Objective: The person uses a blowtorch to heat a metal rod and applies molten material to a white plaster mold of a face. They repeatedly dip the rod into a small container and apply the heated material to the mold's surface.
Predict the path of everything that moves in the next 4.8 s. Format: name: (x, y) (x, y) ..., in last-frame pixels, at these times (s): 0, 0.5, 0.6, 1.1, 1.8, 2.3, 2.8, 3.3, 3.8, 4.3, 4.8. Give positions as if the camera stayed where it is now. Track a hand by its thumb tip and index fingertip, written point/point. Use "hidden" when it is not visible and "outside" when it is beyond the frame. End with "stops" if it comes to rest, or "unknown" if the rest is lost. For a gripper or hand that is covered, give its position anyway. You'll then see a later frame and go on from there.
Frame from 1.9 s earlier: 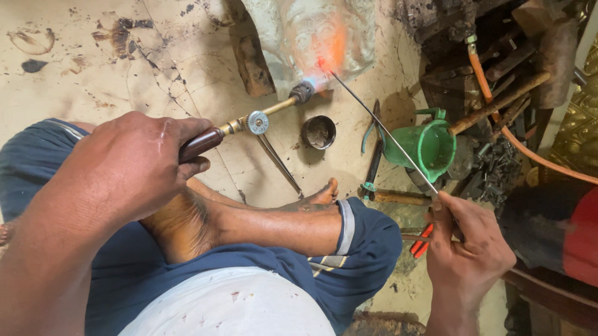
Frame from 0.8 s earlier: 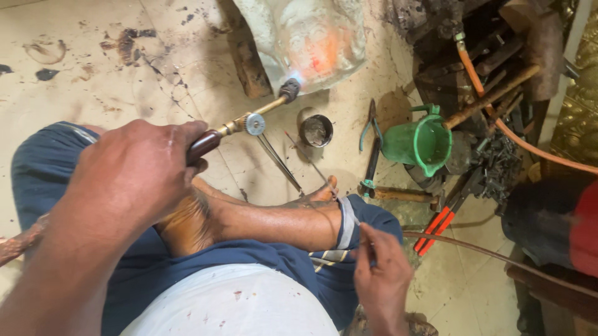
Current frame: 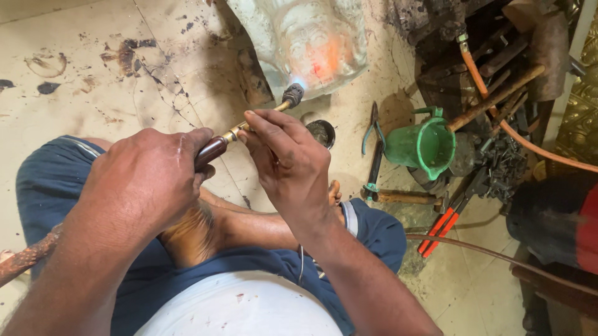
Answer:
long thin hooked metal rod: (302, 252) (302, 252) (302, 252) (296, 191) (413, 137) (410, 125) (410, 122) (412, 121) (412, 122) (411, 124) (408, 125)
left hand: (201, 168)/(206, 150) (206, 169)/(200, 148) (207, 166)/(207, 146) (199, 172)/(208, 135) (198, 175)/(207, 135) (196, 175)/(205, 136) stops
right hand: (239, 130)/(249, 109) (246, 150)/(262, 113) (286, 157)/(294, 134) (294, 216)/(305, 192) (432, 163)/(427, 148) (425, 139)/(414, 127) (427, 138)/(414, 123) (427, 135)/(419, 125) (427, 139)/(416, 124) (426, 138)/(414, 125) (421, 140)/(410, 128)

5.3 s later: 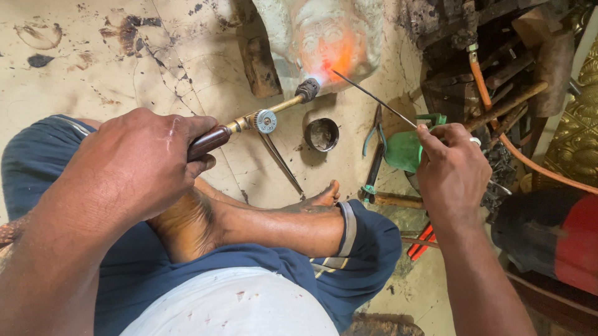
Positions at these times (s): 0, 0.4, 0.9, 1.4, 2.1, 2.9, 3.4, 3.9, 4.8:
right hand: (430, 144)/(420, 128) (426, 143)/(419, 132) (427, 140)/(421, 130) (427, 143)/(421, 131) (427, 137)/(421, 128) (426, 136)/(419, 127) (426, 130)/(418, 125) (427, 132)/(419, 125) (428, 140)/(421, 131)

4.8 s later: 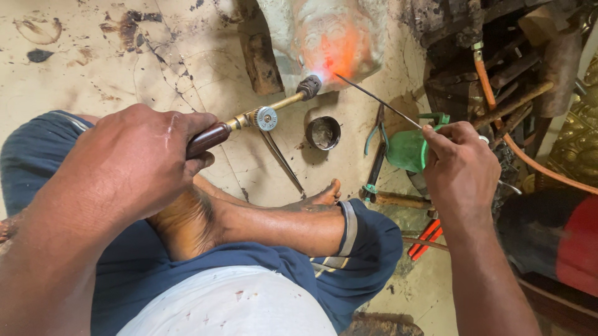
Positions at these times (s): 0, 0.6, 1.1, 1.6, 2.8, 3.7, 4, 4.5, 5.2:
brass blowtorch with dark handle: (249, 119) (250, 122) (247, 121) (250, 124) (237, 116) (304, 165) (175, 97) (33, 72) (78, 83)
long thin hooked metal rod: (421, 128) (417, 122) (422, 126) (422, 129) (318, 183) (390, 203) stops
teal-handled pliers: (379, 126) (379, 126) (379, 126) (379, 126) (379, 126) (379, 126) (379, 126) (377, 135) (373, 154)
left hand: (193, 165)/(207, 126) (191, 167)/(207, 123) (191, 169)/(202, 123) (193, 170)/(209, 126) (165, 185)/(184, 111) (222, 229)/(247, 152) (134, 184)/(129, 109) (21, 129)/outside (84, 140)/(45, 115)
right hand: (431, 141)/(425, 132) (429, 134)/(419, 123) (430, 135)/(425, 127) (431, 139)/(425, 130) (337, 234)/(335, 212) (310, 189)/(358, 168) (299, 202)/(341, 158) (369, 146)/(385, 145) (381, 152)/(372, 161)

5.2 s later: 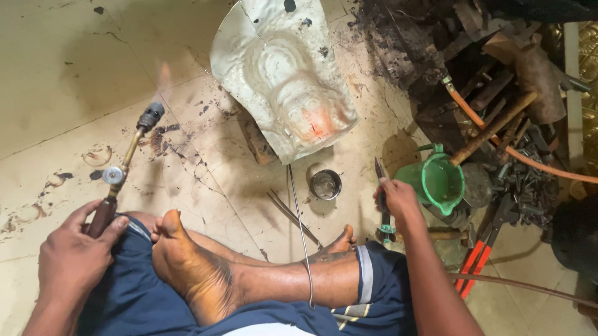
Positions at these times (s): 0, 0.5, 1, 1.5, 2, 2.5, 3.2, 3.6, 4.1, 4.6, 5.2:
brass blowtorch with dark handle: (118, 182) (114, 172) (116, 174) (115, 172) (116, 171) (122, 173) (121, 174) (123, 174) (118, 175) (116, 175) (110, 173)
white face mold: (285, 79) (285, 79) (285, 79) (298, 75) (314, 68) (376, 75) (289, 89) stops
teal-handled pliers: (382, 182) (272, 197) (269, 171) (274, 170) (306, 170) (450, 141) (386, 38) (371, 36) (361, 36) (406, 88) (364, 193)
left hand: (123, 222)/(99, 209) (126, 209)/(104, 198) (124, 212)/(104, 201) (123, 211)/(108, 206) (125, 210)/(108, 204) (128, 211)/(109, 204) (129, 209)/(108, 203) (129, 210)/(108, 205) (125, 213)/(105, 208) (123, 211)/(104, 206) (116, 210)/(102, 214)
right hand: (382, 179)/(377, 190) (283, 196)/(275, 206) (280, 170)/(271, 176) (279, 165)/(268, 175) (304, 169)/(295, 179) (440, 139)/(435, 145) (388, 55)/(398, 36) (383, 43)/(390, 33) (374, 46)/(384, 27) (425, 101)/(445, 102) (358, 208)/(365, 204)

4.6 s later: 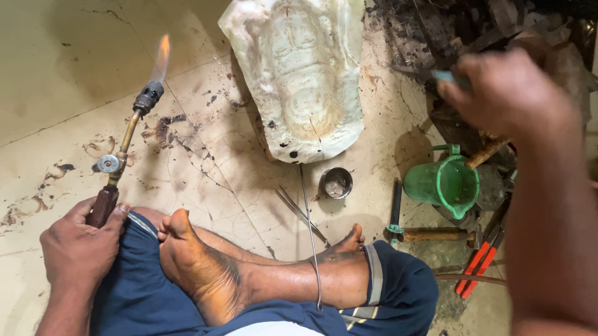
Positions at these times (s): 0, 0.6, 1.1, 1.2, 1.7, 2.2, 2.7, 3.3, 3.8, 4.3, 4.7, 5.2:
brass blowtorch with dark handle: (117, 168) (110, 166) (113, 163) (117, 166) (117, 161) (118, 164) (111, 164) (117, 161) (125, 164) (130, 169) stops
teal-handled pliers: (434, 75) (380, 189) (384, 195) (384, 195) (384, 195) (384, 195) (384, 195) (384, 195) (384, 195) (384, 195) (384, 195) hidden
long metal tweezers: (303, 215) (303, 215) (299, 206) (300, 208) (368, 206) (366, 186) (360, 184) (359, 188) (374, 170) (344, 144) (342, 143) (339, 144)
left hand: (125, 206)/(105, 200) (117, 205)/(103, 209) (123, 205)/(105, 206) (124, 206)/(107, 205) (124, 203)/(108, 207) (122, 205)/(110, 213) (118, 205)/(106, 207) (121, 203)/(111, 212) (130, 206)/(111, 205) (135, 207)/(117, 204) stops
right hand: (450, 90)/(471, 90) (368, 201)/(375, 197) (313, 224)/(316, 211) (315, 217)/(317, 211) (382, 225)/(377, 208) (373, 193)/(371, 194) (370, 190)/(369, 195) (365, 192)/(365, 187) (394, 185)/(394, 181) (352, 148)/(353, 145) (350, 149)/(353, 149) (347, 150)/(348, 152)

